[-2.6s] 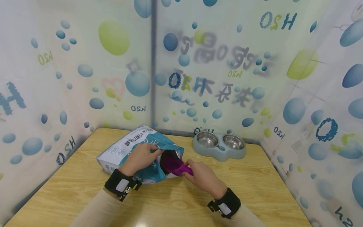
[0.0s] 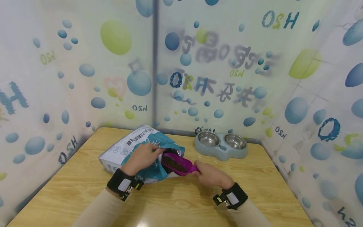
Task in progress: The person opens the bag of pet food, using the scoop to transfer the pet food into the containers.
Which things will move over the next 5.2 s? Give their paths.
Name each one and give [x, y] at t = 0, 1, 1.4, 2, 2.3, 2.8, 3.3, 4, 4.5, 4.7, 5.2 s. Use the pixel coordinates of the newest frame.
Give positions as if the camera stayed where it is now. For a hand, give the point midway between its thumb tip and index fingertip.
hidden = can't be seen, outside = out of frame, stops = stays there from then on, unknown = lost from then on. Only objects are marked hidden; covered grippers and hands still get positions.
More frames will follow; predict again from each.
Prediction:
purple plastic scoop: [180, 165] [188, 161] [192, 156] [205, 143] [209, 143] [216, 142] [222, 140] [223, 137] stops
right hand: [190, 173] [199, 168] [202, 165] [210, 154] [213, 153] [223, 150] [231, 144] [229, 135] [225, 132] [226, 133] [229, 138]

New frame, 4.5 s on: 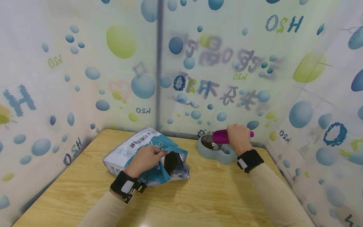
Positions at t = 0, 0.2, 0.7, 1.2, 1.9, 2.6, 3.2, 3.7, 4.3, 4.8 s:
purple plastic scoop: [223, 137] [224, 137] [224, 138] [211, 148] [204, 160] [193, 173] [193, 176] [184, 172] [180, 169] [180, 169]
right hand: [229, 135] [229, 136] [232, 141] [217, 153] [212, 165] [203, 177] [200, 178] [190, 176] [185, 174] [186, 177]

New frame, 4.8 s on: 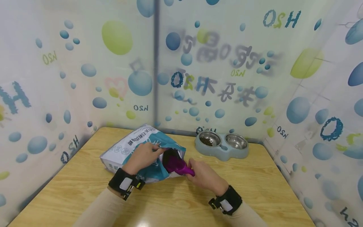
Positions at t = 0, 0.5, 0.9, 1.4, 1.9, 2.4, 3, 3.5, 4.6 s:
purple plastic scoop: [178, 166] [178, 165] [179, 166] [182, 164] [186, 161] [190, 157] [199, 149] [212, 144] [224, 140]
right hand: [185, 174] [184, 176] [187, 175] [193, 173] [197, 171] [200, 167] [207, 161] [216, 156] [233, 144]

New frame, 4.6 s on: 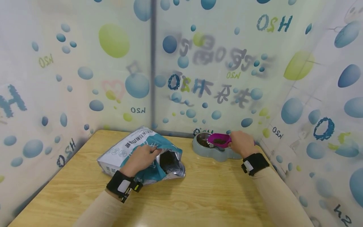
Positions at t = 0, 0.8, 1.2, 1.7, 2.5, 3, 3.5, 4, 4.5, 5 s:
purple plastic scoop: [221, 141] [218, 138] [217, 136] [216, 136] [210, 141] [205, 146] [203, 147] [200, 159] [194, 168] [190, 171]
right hand: [229, 144] [224, 137] [223, 135] [223, 136] [217, 148] [212, 154] [210, 155] [208, 164] [204, 172] [199, 174]

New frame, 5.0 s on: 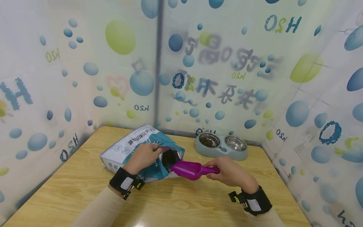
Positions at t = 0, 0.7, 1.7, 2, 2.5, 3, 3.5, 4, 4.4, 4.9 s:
purple plastic scoop: [193, 170] [189, 172] [179, 167] [179, 166] [177, 165] [177, 166] [179, 166] [181, 165] [183, 164] [187, 158]
right hand: [201, 173] [197, 175] [185, 174] [184, 174] [184, 178] [185, 180] [189, 178] [192, 177] [193, 175] [197, 170]

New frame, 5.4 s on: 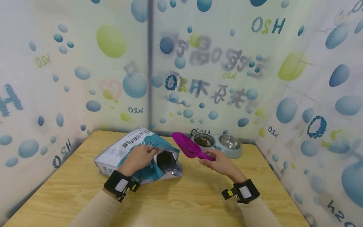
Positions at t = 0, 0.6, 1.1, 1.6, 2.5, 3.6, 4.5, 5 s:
purple plastic scoop: [191, 148] [199, 144] [206, 141] [217, 142] [217, 137] [193, 160] [175, 165] [170, 164]
right hand: [197, 161] [204, 155] [212, 151] [224, 147] [223, 130] [203, 165] [181, 167] [176, 167]

